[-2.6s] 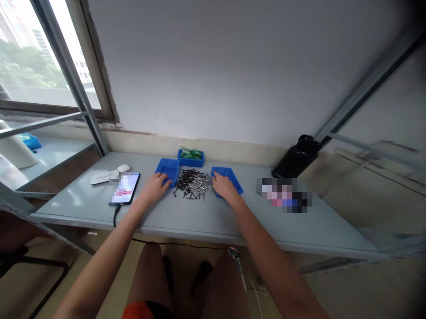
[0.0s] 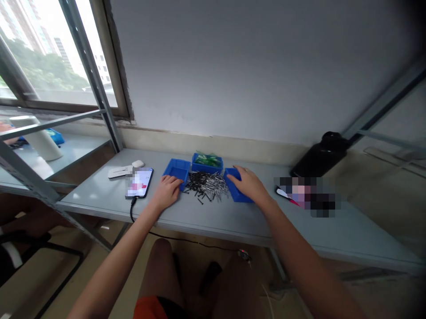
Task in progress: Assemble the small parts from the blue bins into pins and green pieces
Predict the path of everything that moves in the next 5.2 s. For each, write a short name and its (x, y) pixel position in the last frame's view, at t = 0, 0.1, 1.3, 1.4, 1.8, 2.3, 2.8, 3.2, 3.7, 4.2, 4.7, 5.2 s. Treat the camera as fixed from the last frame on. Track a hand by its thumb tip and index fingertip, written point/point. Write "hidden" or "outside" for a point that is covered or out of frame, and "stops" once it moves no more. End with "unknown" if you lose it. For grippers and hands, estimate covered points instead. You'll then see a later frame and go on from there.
left hand: (177, 186)/(183, 184) (178, 187)/(183, 184) (206, 200)/(205, 201) (206, 200)/(204, 201) (208, 201)/(204, 202) (206, 200)/(202, 206) (206, 200)/(205, 199) (206, 200)/(206, 197) (206, 202)/(205, 199) (206, 201)/(204, 200) (205, 199)/(203, 197) (207, 201)/(206, 200)
right hand: (228, 174)/(232, 166) (232, 184)/(236, 179) (202, 199)/(200, 200) (201, 202)/(199, 201) (207, 198)/(203, 197) (206, 200)/(204, 198) (210, 197)/(209, 197) (204, 202)/(203, 204) (206, 198)/(204, 201) (211, 196)/(208, 198) (204, 202)/(201, 204) (207, 199)/(206, 201)

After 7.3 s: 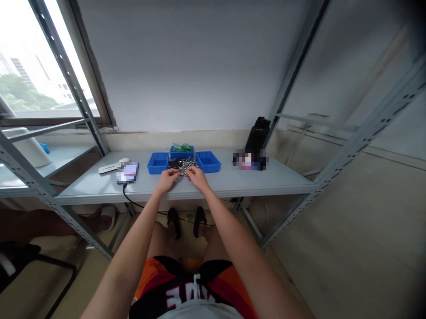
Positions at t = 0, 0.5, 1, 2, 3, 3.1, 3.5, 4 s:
left hand: (181, 174)/(181, 173) (164, 157)/(164, 156) (181, 175)/(181, 176) (180, 173)/(183, 174) (180, 172)/(181, 173) (181, 174)/(183, 175) (181, 173)/(183, 175) (181, 171)/(181, 169)

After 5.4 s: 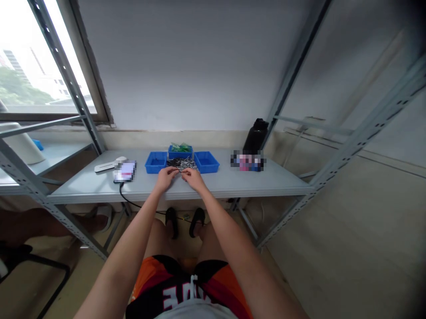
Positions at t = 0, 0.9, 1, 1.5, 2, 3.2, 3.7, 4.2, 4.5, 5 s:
black smartphone: (248, 161) (248, 161) (248, 161) (248, 161) (248, 161) (251, 163) (271, 177) (270, 173) stops
left hand: (178, 171)/(179, 171) (178, 171)/(179, 172) (178, 170)/(178, 172) (180, 176)/(181, 177) (181, 174)/(183, 176) (159, 160)/(160, 159) (159, 160)/(160, 160) (161, 163)/(164, 159) (167, 175)/(169, 175) (166, 176)/(168, 177)
right hand: (181, 174)/(181, 174) (179, 178)/(178, 179) (179, 177)/(177, 177) (181, 175)/(180, 178) (183, 173)/(181, 179) (235, 168)/(236, 158) (258, 180)/(253, 170) (236, 167)/(237, 160) (237, 161)/(240, 158) (237, 176)/(239, 175)

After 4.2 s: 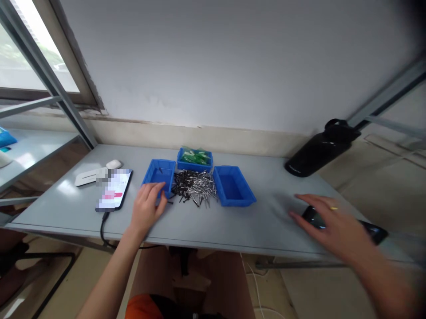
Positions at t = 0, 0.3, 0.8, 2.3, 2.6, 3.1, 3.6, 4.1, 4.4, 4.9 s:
left hand: (162, 193)/(167, 185) (170, 209)/(174, 205) (169, 209)/(173, 207) (185, 210)/(185, 208) (182, 207)/(183, 203) (182, 209)/(184, 206) (186, 209)/(186, 203) (185, 211)/(185, 203) (183, 209)/(183, 205) (186, 213)/(189, 208)
right hand: (286, 214)/(286, 198) (291, 208)/(294, 198) (277, 218)/(278, 212) (191, 203)/(187, 202) (186, 204)/(182, 206) (186, 206)/(184, 206) (189, 203)/(189, 205) (185, 208)/(184, 214) (188, 203)/(186, 207) (187, 207)/(186, 211)

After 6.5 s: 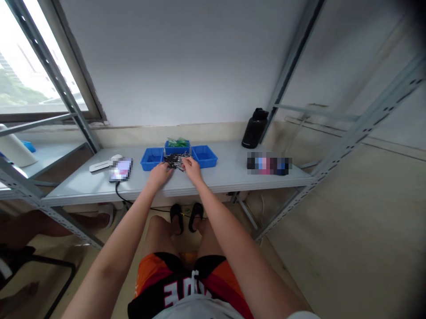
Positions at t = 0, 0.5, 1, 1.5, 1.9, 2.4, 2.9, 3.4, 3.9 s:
right hand: (181, 158)/(181, 162) (178, 164)/(177, 164) (176, 165)/(175, 170) (175, 169)/(174, 172) (175, 168)/(173, 173) (174, 167)/(173, 168) (175, 166)/(175, 170) (176, 166)/(174, 169) (173, 167)/(174, 173)

